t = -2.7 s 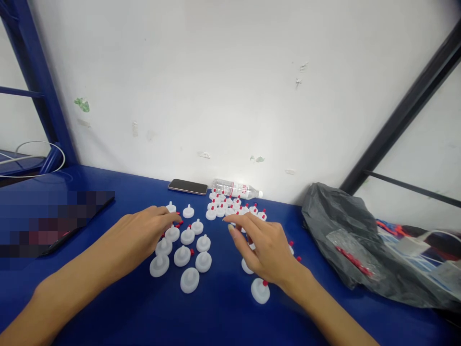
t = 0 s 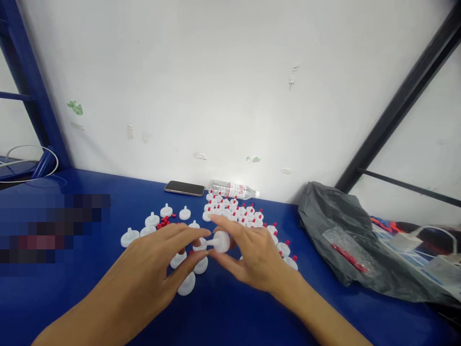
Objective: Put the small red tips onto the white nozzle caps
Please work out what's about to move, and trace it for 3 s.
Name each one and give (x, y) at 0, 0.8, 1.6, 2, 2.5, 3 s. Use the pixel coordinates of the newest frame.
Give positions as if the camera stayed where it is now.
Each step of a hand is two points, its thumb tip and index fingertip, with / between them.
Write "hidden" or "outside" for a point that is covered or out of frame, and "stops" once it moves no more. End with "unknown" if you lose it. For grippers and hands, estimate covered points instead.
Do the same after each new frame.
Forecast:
white nozzle cap: (221, 241) (96, 277) (125, 259) stops
white nozzle cap: (245, 264) (245, 264) (223, 237) (218, 242) (216, 250) (258, 199)
small red tip: hidden (250, 256) (231, 230) (217, 248) (206, 254) hidden
left hand: (202, 244)/(208, 236) (116, 234)/(99, 266) (133, 240)/(137, 254) (193, 252)/(197, 256) (199, 249)/(198, 271) (170, 238)/(147, 277)
right hand: (212, 246)/(209, 217) (241, 218)/(235, 219) (225, 234)/(227, 237) (215, 249)/(213, 234) (207, 262)/(207, 242) (246, 204)/(246, 195)

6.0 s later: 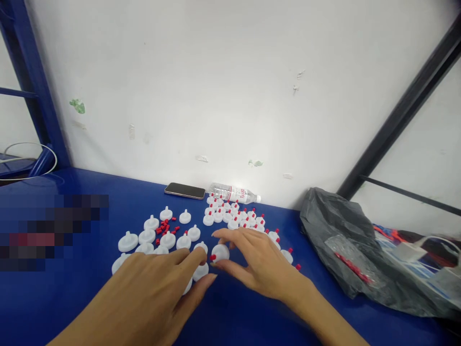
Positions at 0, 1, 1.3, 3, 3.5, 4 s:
white nozzle cap: (220, 254) (225, 259) (274, 206) hidden (154, 296) (154, 296)
white nozzle cap: hidden hidden hidden (251, 240) (231, 249) (227, 242)
small red tip: hidden hidden hidden hidden (236, 242) (222, 237)
left hand: (203, 268)/(202, 270) (205, 257)/(201, 290) (184, 239)/(163, 279) unknown
right hand: (213, 262)/(212, 237) (223, 254)/(217, 239) (258, 208)/(258, 197) (246, 228)/(242, 222) (227, 256)/(228, 243) (224, 248)/(219, 235)

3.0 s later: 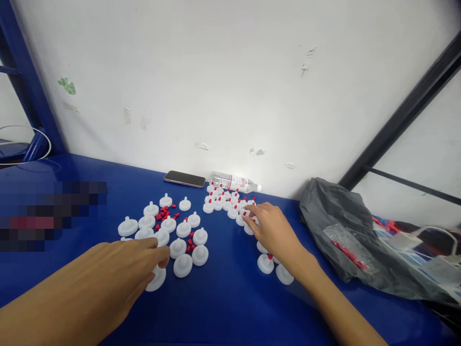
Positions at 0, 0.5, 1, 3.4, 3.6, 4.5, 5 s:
white nozzle cap: (250, 227) (230, 235) (227, 228) (132, 216) stops
small red tip: hidden (235, 228) (222, 223) hidden hidden hidden hidden
small red tip: hidden hidden hidden hidden hidden (207, 231) (195, 227)
right hand: (245, 216)/(242, 210) (226, 241)/(227, 230) (224, 234)/(219, 222) (234, 223)/(230, 207) (234, 223)/(228, 212) (217, 242)/(211, 242) (211, 253)/(207, 231)

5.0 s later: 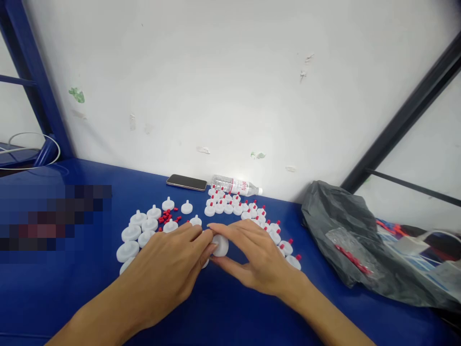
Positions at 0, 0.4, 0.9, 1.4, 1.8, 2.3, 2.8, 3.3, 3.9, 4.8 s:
white nozzle cap: (220, 245) (249, 209) (225, 235) (146, 197) (138, 208) stops
white nozzle cap: hidden hidden hidden hidden (249, 231) (249, 231) (245, 230) (239, 223) (227, 243) (260, 202)
small red tip: (196, 230) (186, 226) hidden hidden hidden hidden hidden hidden hidden hidden
small red tip: hidden hidden hidden hidden hidden hidden hidden (243, 217) (219, 244) hidden
left hand: (205, 242)/(205, 257) (190, 225)/(187, 239) (210, 239)/(215, 230) (135, 190)/(145, 195) (128, 194)/(140, 205) unknown
right hand: (212, 255)/(208, 234) (245, 209)/(244, 203) (220, 242)/(216, 220) (240, 216)/(232, 207) (249, 215)/(241, 213) (250, 218)/(247, 223) (244, 223)/(244, 226) (242, 219)/(241, 223) (211, 251)/(216, 226) (249, 205)/(247, 198)

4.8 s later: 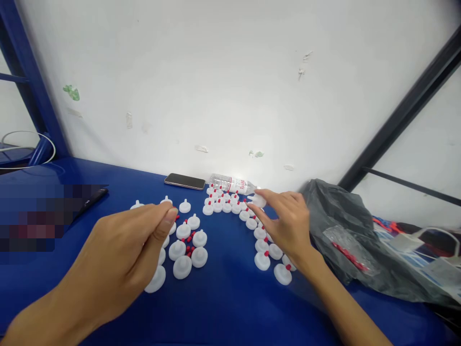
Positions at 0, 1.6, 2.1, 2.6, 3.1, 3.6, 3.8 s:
white nozzle cap: (258, 200) hidden hidden hidden (108, 236) stops
white nozzle cap: hidden (244, 215) (239, 217) (222, 231) (215, 243) (246, 204) (235, 215)
small red tip: hidden hidden (241, 212) (213, 223) (201, 237) hidden hidden
right hand: (246, 203)/(245, 196) (249, 214)/(241, 214) (240, 217)/(233, 220) (221, 237)/(213, 234) (212, 252)/(207, 240) (245, 209)/(241, 199) (234, 220)/(227, 208)

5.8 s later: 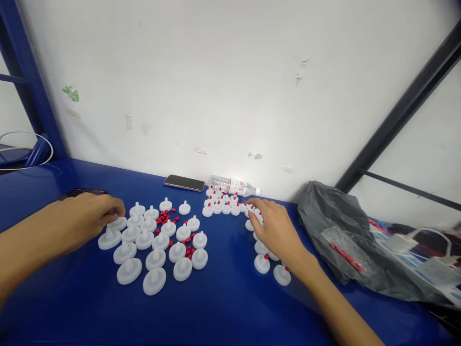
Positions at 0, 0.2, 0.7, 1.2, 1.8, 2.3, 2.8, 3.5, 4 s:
white nozzle cap: (250, 225) (251, 225) (249, 216) (222, 250) (215, 242) (242, 213) (218, 248) (116, 200) (119, 214)
small red tip: hidden hidden (242, 208) hidden hidden (190, 233) hidden hidden hidden
right hand: (251, 212)/(245, 206) (254, 218)/(251, 222) (242, 213)/(240, 213) (205, 262)/(205, 235) (207, 243)/(205, 231) (238, 212)/(236, 206) (209, 256)/(206, 234) (249, 211)/(238, 207) (247, 211)/(237, 208)

